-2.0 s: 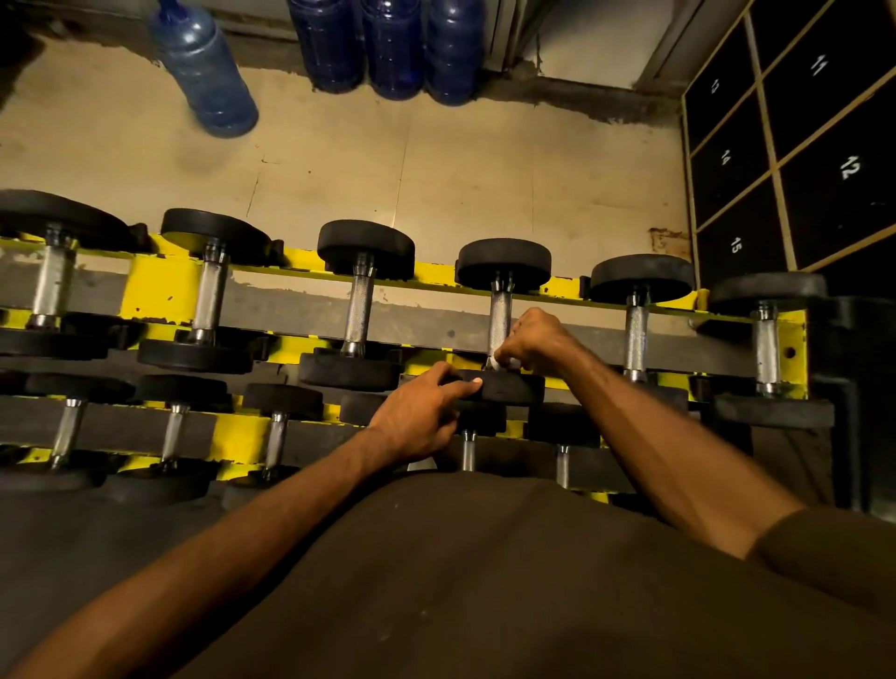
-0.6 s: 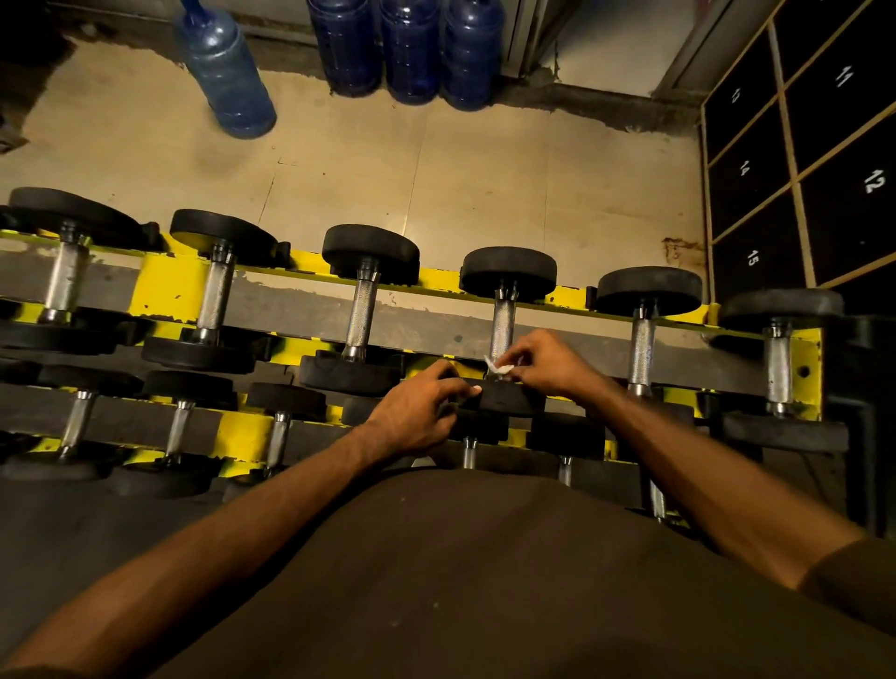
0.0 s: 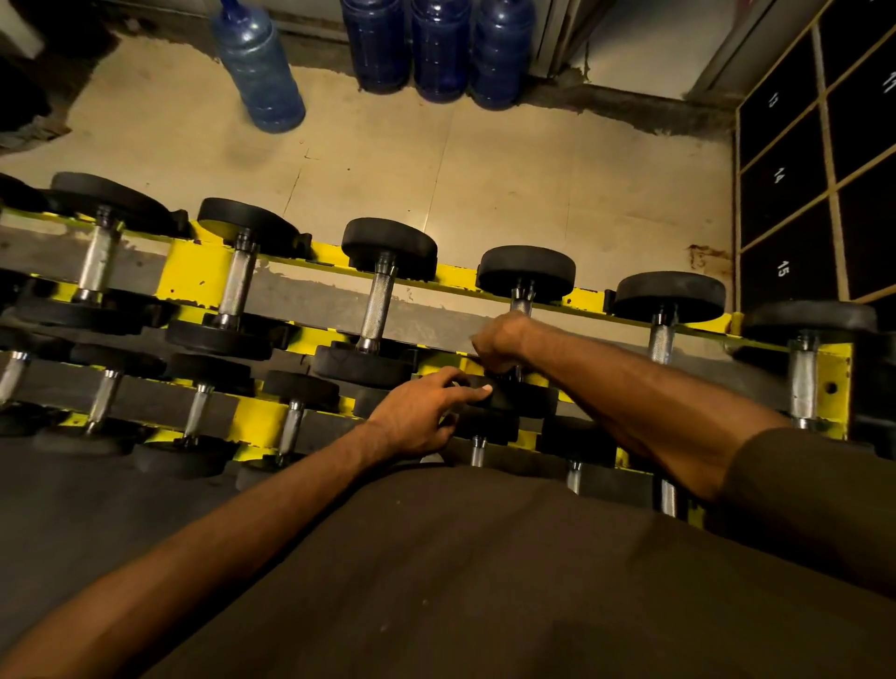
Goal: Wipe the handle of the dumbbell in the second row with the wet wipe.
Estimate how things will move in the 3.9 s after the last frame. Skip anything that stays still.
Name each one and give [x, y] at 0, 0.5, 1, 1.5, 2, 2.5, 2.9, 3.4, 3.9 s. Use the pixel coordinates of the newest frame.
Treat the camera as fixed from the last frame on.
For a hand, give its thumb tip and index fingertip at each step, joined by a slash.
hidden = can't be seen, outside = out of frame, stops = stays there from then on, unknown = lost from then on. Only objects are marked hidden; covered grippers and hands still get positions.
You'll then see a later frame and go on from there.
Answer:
small white wet wipe: [502, 367] [511, 368] [512, 329] [513, 330] [515, 332] [530, 366] [530, 354] [506, 317] hidden
left hand: [458, 418]/[490, 380] [473, 422]/[488, 380] [479, 418]/[502, 380] [479, 412]/[497, 384] [479, 410]/[497, 384] [480, 406]/[494, 384] [481, 406]/[495, 384] [490, 411]/[499, 388] [489, 410]/[498, 388]
right hand: [492, 365]/[489, 357] [521, 361]/[516, 351] [520, 331]/[519, 321] [492, 359]/[493, 356] [513, 332]/[513, 329] [535, 368]/[528, 360] [533, 352]/[530, 348] [507, 323]/[511, 306] [493, 350]/[489, 332]

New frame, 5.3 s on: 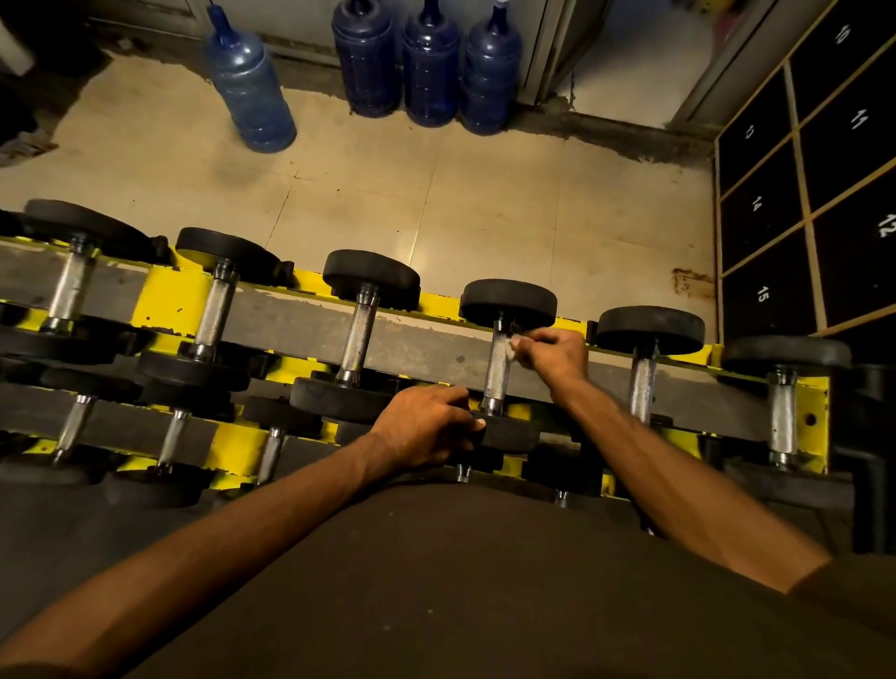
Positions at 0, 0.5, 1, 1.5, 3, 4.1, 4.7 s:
small white wet wipe: [512, 346] [478, 332] [513, 344] hidden hidden [506, 375] [513, 372]
right hand: [515, 342]/[517, 341] [486, 365]/[482, 333] [523, 338]/[516, 335] [521, 347]/[516, 335] [477, 379]/[478, 371] [502, 368]/[508, 353] [519, 369]/[508, 362]

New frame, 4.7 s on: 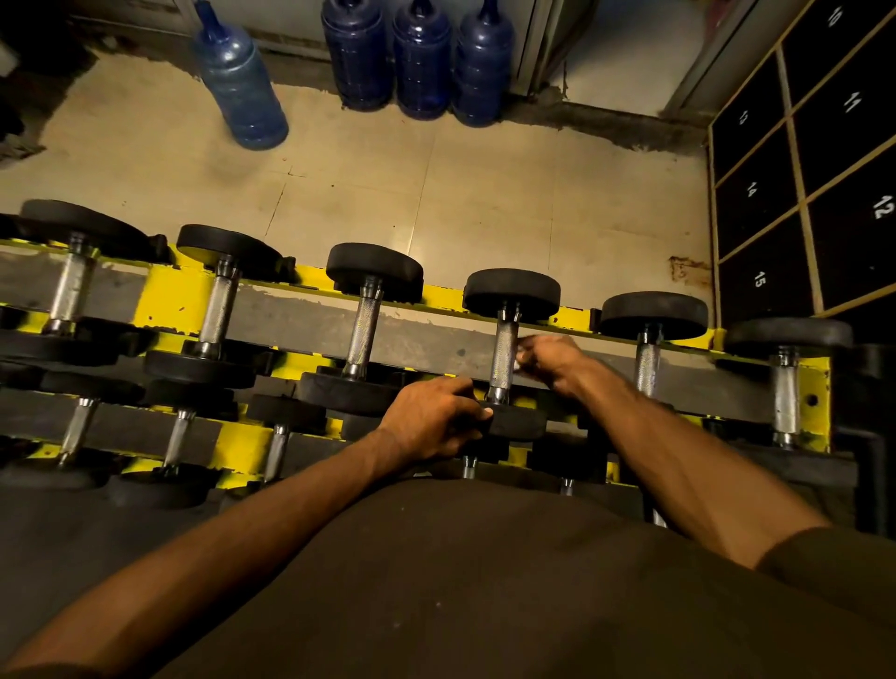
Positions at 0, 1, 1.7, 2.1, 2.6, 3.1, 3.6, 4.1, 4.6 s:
small white wet wipe: [518, 361] [516, 382] hidden hidden hidden hidden hidden [520, 384] [483, 390]
right hand: [523, 358]/[513, 352] [517, 378]/[505, 378] [493, 345]/[489, 324] [483, 338]/[482, 329] [477, 367]/[475, 355] [486, 387]/[487, 389] [469, 384]/[470, 384] [517, 394]/[510, 380] [506, 388]/[496, 373]

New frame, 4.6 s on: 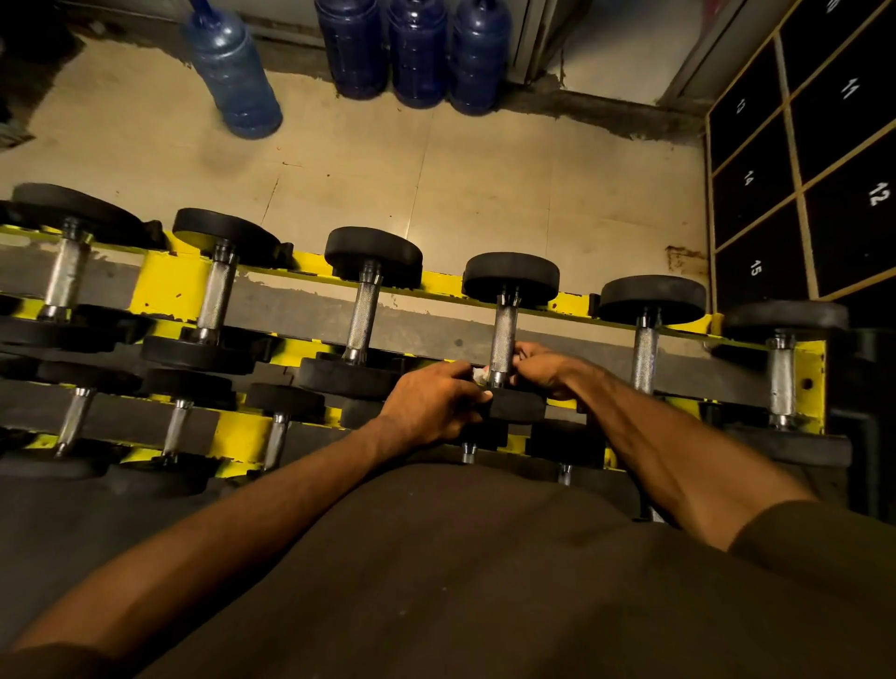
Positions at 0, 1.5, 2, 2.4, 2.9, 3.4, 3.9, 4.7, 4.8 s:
small white wet wipe: [483, 375] [485, 364] [493, 343] [500, 326] [503, 305] [520, 332] [520, 320] hidden hidden
right hand: [506, 372]/[496, 358] [485, 363]/[481, 357] [486, 327]/[483, 315] [504, 327]/[506, 328] [513, 298]/[517, 295] [525, 320]/[526, 311] [521, 312]/[525, 306] [476, 350]/[473, 340] [480, 347]/[473, 333]

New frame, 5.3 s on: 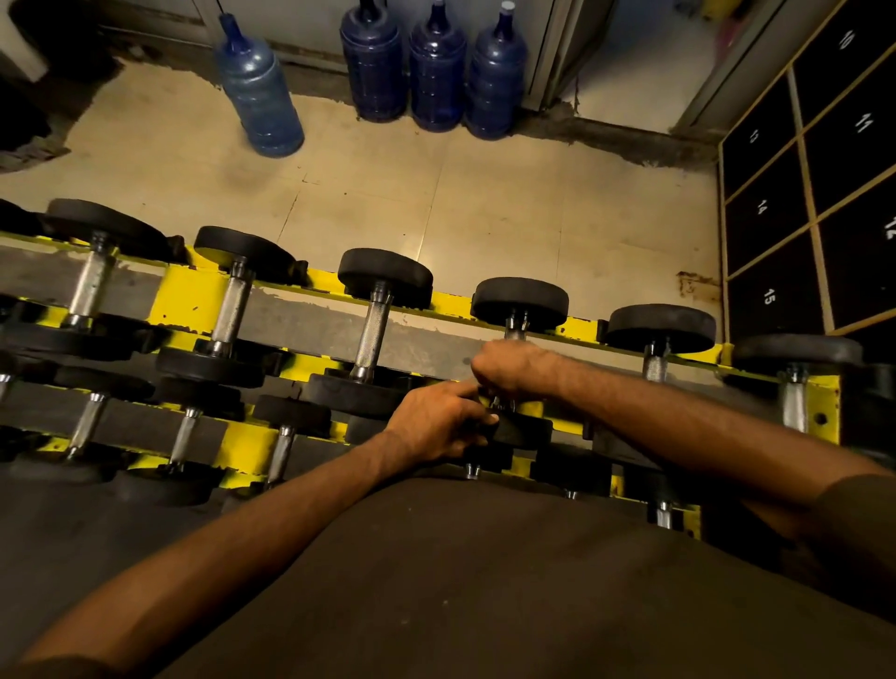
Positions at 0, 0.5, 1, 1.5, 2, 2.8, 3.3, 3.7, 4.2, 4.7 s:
small white wet wipe: hidden [513, 353] [523, 391] [491, 333] [503, 357] [522, 395] [524, 385] [568, 378] [630, 427] [686, 447]
left hand: [483, 438]/[492, 415] [483, 440]/[489, 414] [482, 439]/[490, 414] [483, 439]/[493, 414] [483, 437]/[491, 414] [483, 435]/[491, 414] [484, 431]/[492, 413] [528, 399]/[529, 384] [633, 430]/[625, 424] [673, 451]/[672, 437]
right hand: [490, 385]/[491, 377] [513, 358]/[516, 357] [528, 392]/[520, 384] [500, 348]/[498, 337] [503, 377]/[499, 368] [530, 396]/[514, 386] [525, 381]/[516, 374] [572, 380]/[572, 371] [627, 427]/[634, 419] [689, 455]/[689, 440]

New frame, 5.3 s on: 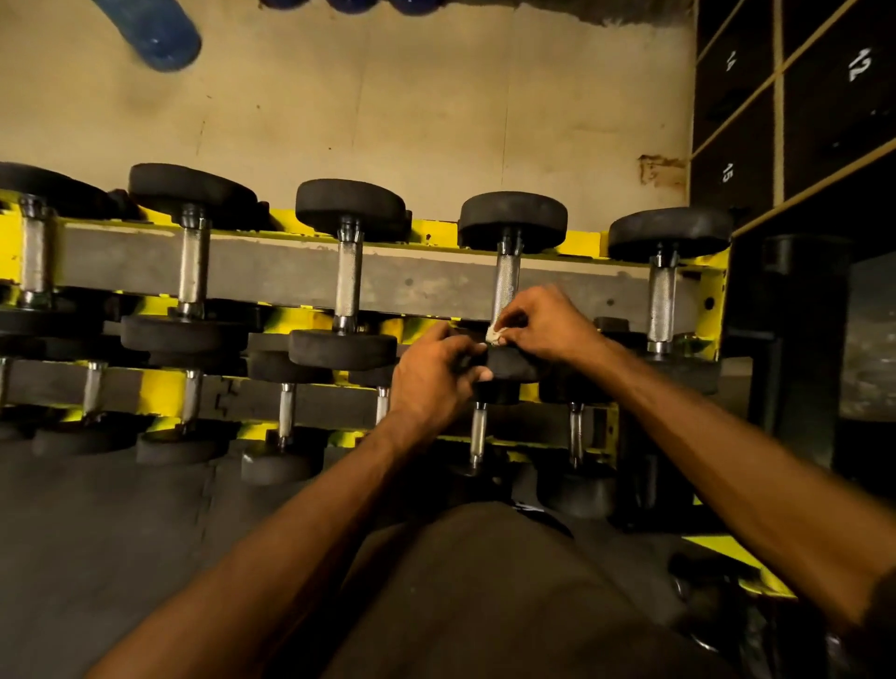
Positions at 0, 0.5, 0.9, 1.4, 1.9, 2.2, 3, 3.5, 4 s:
small white wet wipe: [496, 336] [481, 336] [518, 333] [521, 334] [494, 327] [493, 322] hidden hidden [506, 324]
right hand: [497, 332]/[494, 326] [483, 330]/[483, 324] [521, 335]/[517, 337] [522, 339]/[515, 334] [500, 325]/[491, 308] [500, 319]/[491, 308] [488, 328]/[486, 322] [483, 268]/[478, 261] [509, 328]/[506, 320]

